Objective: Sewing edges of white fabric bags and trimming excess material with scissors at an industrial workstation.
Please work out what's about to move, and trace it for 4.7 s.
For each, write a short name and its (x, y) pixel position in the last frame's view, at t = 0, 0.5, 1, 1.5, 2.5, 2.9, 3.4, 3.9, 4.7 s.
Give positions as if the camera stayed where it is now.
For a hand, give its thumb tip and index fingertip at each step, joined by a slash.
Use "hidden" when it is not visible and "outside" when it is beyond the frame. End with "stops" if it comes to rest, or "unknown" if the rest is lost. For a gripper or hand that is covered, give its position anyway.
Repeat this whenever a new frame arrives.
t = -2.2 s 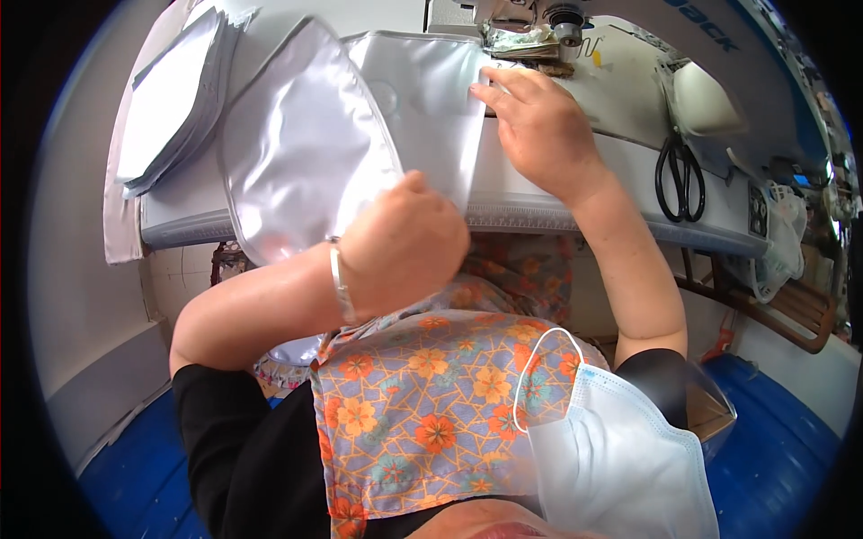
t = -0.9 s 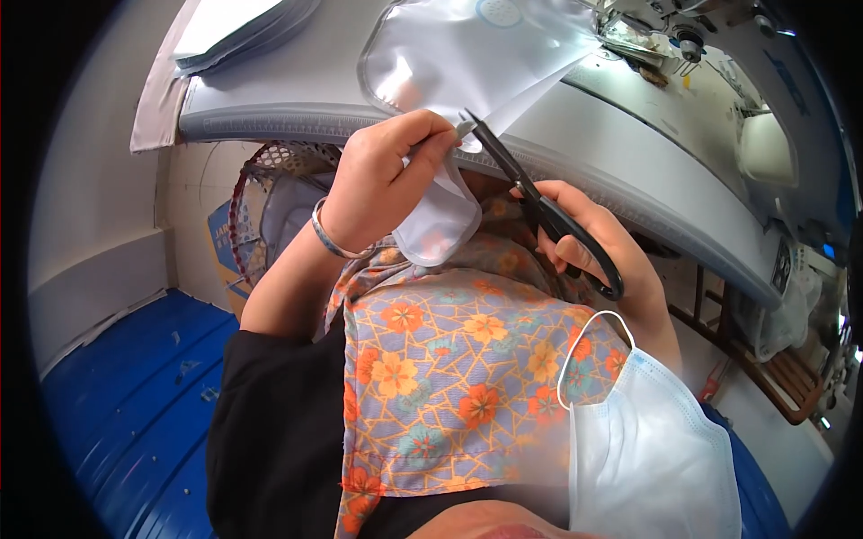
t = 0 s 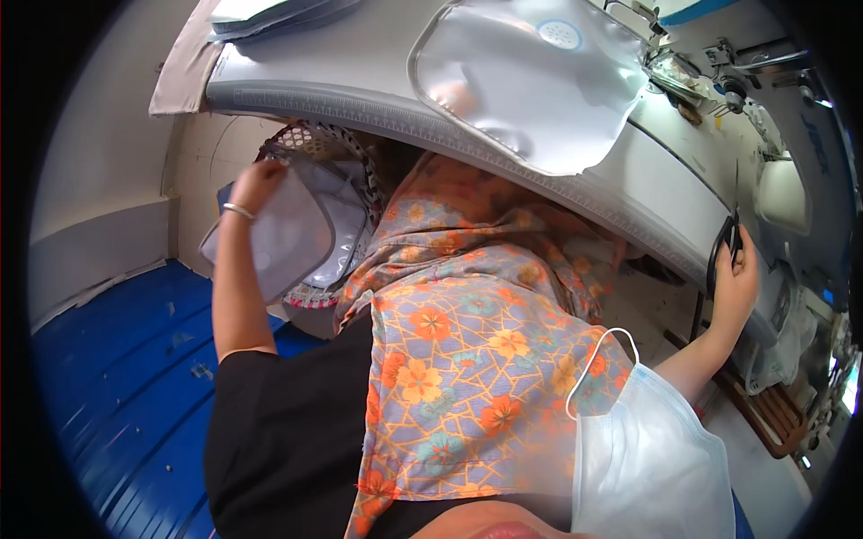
black scissors: (732, 232) (757, 234) stops
translucent white bag with gray trim: (280, 232) (340, 237) stops
translucent white bag with blue round logo: (529, 84) (530, 72) (537, 52) (552, 8) outside stops
translucent white bag with partial cartoon outline: hidden hidden hidden hidden outside outside (476, 101) (509, 108) (538, 70)
left hand: (279, 171)/(279, 170) (565, 190)/(586, 169) (586, 179)/(608, 156) (602, 111)/(617, 102) outside outside (588, 113)/(605, 96) (591, 80)/(631, 72) (529, 145)/(568, 127)
right hand: (726, 244)/(740, 223) (677, 127)/(668, 106) (652, 119)/(637, 93) (649, 118)/(636, 88) (661, 121)/(655, 94) (658, 119)/(651, 95) (605, 145)/(604, 107) (613, 128)/(619, 92) (641, 126)/(632, 102)

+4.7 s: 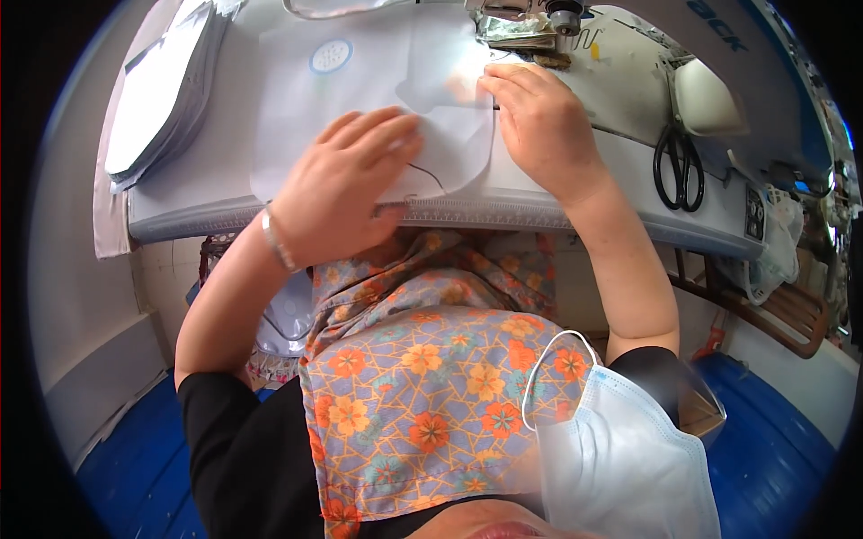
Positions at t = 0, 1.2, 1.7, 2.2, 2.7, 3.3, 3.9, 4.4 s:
translucent white bag with blue round logo: (340, 5) hidden hidden hidden (267, 53) (265, 42) (247, 29) (264, 49)
translucent white bag with partial cartoon outline: (371, 101) (361, 81) (375, 65) (380, 40) (378, 81) (367, 41) (374, 25) (379, 38)
left hand: (390, 178)/(421, 142) (385, 178)/(399, 155) (420, 143)/(442, 111) (330, 99)/(348, 74) (424, 177)/(435, 153) (438, 108)/(456, 90) (281, 71)/(290, 58) (288, 134)/(294, 124)
right hand: (504, 100)/(483, 80) (481, 105)/(470, 66) (492, 97)/(481, 68) (478, 107)/(470, 60) (487, 101)/(473, 62) (492, 98)/(478, 71) (485, 107)/(477, 66) (484, 104)/(477, 66)

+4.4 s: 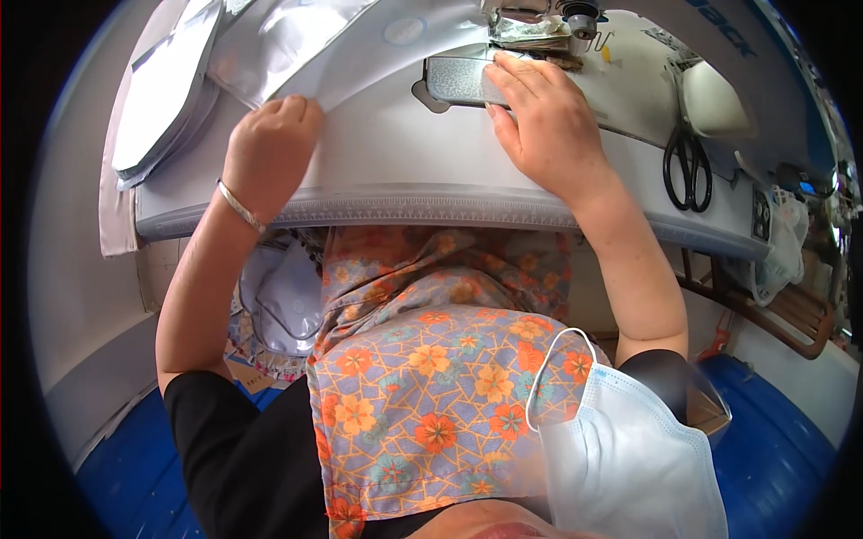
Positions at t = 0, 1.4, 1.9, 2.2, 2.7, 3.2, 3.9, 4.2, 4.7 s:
black scissors: (686, 159) (448, 254) (499, 223) (663, 166) (676, 156) stops
translucent white bag with blue round logo: (276, 47) (328, 297) (285, 281) (240, 274) (297, 305) stops
translucent white bag with partial cartoon outline: (391, 38) (371, 113) (389, 124) (389, 124) (380, 106) (392, 84) (377, 34) (351, 17) (368, 3)
left hand: (300, 132)/(306, 122) (346, 198)/(348, 197) (269, 235)/(267, 228) (237, 263)/(236, 262) (466, 231)/(473, 179) (475, 190)/(485, 158) (466, 73)/(482, 63) (458, 44)/(469, 29) (191, 90)/(184, 92)
right hand: (496, 105)/(489, 67) (491, 307)/(453, 239) (516, 250)/(498, 209) (662, 180)/(668, 151) (563, 89)/(548, 72) (523, 87)/(497, 68) (517, 77)/(499, 55) (520, 75)/(506, 54) (535, 84)/(517, 60)

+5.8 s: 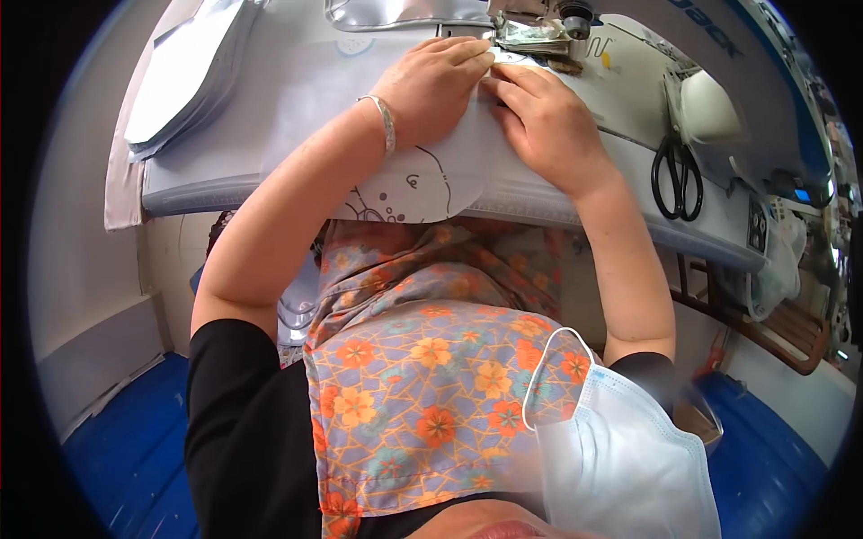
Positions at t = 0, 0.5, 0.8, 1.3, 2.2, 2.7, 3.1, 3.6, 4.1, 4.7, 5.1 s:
translucent white bag with partial cartoon outline: (405, 13) (405, 13) (405, 13) hidden hidden hidden hidden (303, 4) outside (321, 37) (329, 168)
translucent white bag with cartoon dog face: (378, 135) (399, 121) (392, 82) (382, 47) (389, 91) (412, 41) (406, 49) (410, 54) (420, 18) (404, 56) (423, 107)
left hand: (466, 78)/(489, 54) (455, 82)/(478, 60) (378, 155)/(404, 114) (333, 89)/(359, 66) (447, 171)/(460, 145) (367, 87)/(391, 60) (383, 124)/(399, 103) (462, 143)/(476, 120) (394, 64)/(414, 48) (358, 141)/(362, 135) (459, 266)/(459, 256)
right hand: (504, 107)/(489, 80) (513, 100)/(495, 78) (522, 104)/(499, 79) (512, 97)/(496, 70) (508, 96)/(495, 67) (507, 98)/(495, 66) (504, 97)/(497, 62) (517, 94)/(500, 68) (514, 93)/(501, 67) (516, 95)/(504, 68) (529, 99)/(504, 73)

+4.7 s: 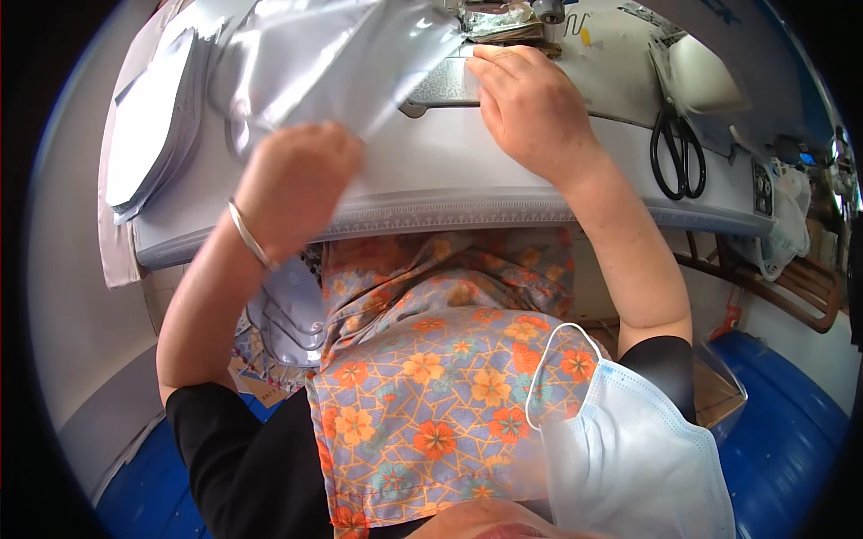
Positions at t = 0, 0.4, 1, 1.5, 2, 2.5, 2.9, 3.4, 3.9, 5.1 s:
black scissors: (676, 146) (676, 146) (617, 184) (424, 234) (639, 160) (657, 155) (672, 151) stops
translucent white bag with partial cartoon outline: (263, 74) (298, 212) (343, 329) (348, 278) (254, 297) (301, 315) stops
translucent white bag with cartoon dog face: (364, 67) (393, 118) (359, 123) (356, 109) (371, 123) (371, 123) (373, 114) (365, 74) (357, 36) (346, 15)
left hand: (331, 167)/(333, 160) (455, 279)/(454, 269) (370, 230)/(374, 226) (344, 215)/(343, 211) (221, 292)/(226, 285) (369, 258)/(365, 230) (466, 219)/(476, 182) (460, 165)/(469, 136) (443, 88)/(452, 76) (149, 130)/(152, 133)
right hand: (487, 88)/(469, 62) (503, 91)/(470, 67) (617, 221)/(615, 151) (466, 269)/(439, 218) (640, 167)/(644, 131) (616, 107)/(616, 85) (501, 72)/(475, 61) (496, 80)/(473, 63) (497, 74)/(469, 56) (511, 70)/(489, 52)

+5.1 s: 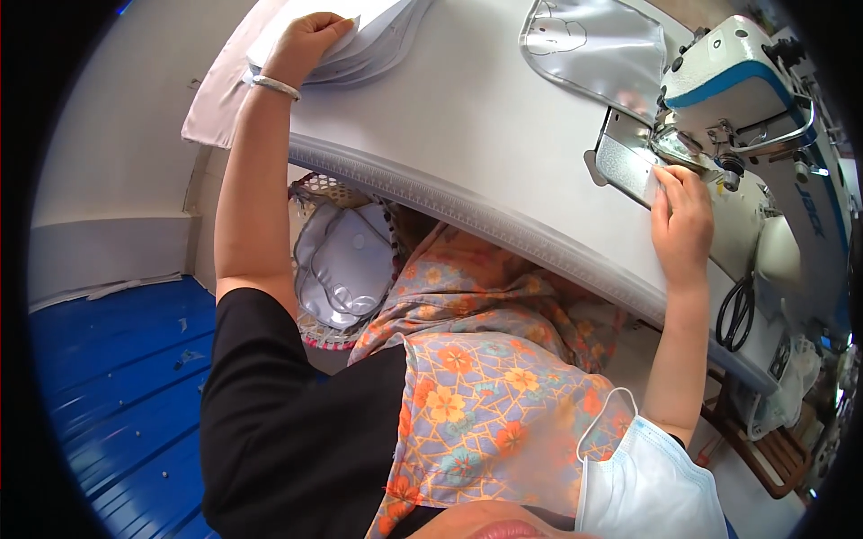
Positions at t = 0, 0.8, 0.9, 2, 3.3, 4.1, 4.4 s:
translucent white bag with dog and blue cup print: (361, 24) (521, 177) (522, 176) (548, 116) (555, 139) (571, 106) (561, 112)
left hand: (350, 24)/(347, 30) (607, 164)/(631, 148) (609, 163)/(633, 148) (485, 131)/(511, 120) (576, 238)/(590, 225) (513, 129)/(535, 115) (526, 168)/(542, 150)
right hand: (664, 190)/(658, 168) (617, 212)/(621, 179) (618, 210)/(622, 179) (636, 193)/(631, 170) (639, 189)/(638, 163) (625, 187)/(627, 156) (624, 186)/(628, 154)

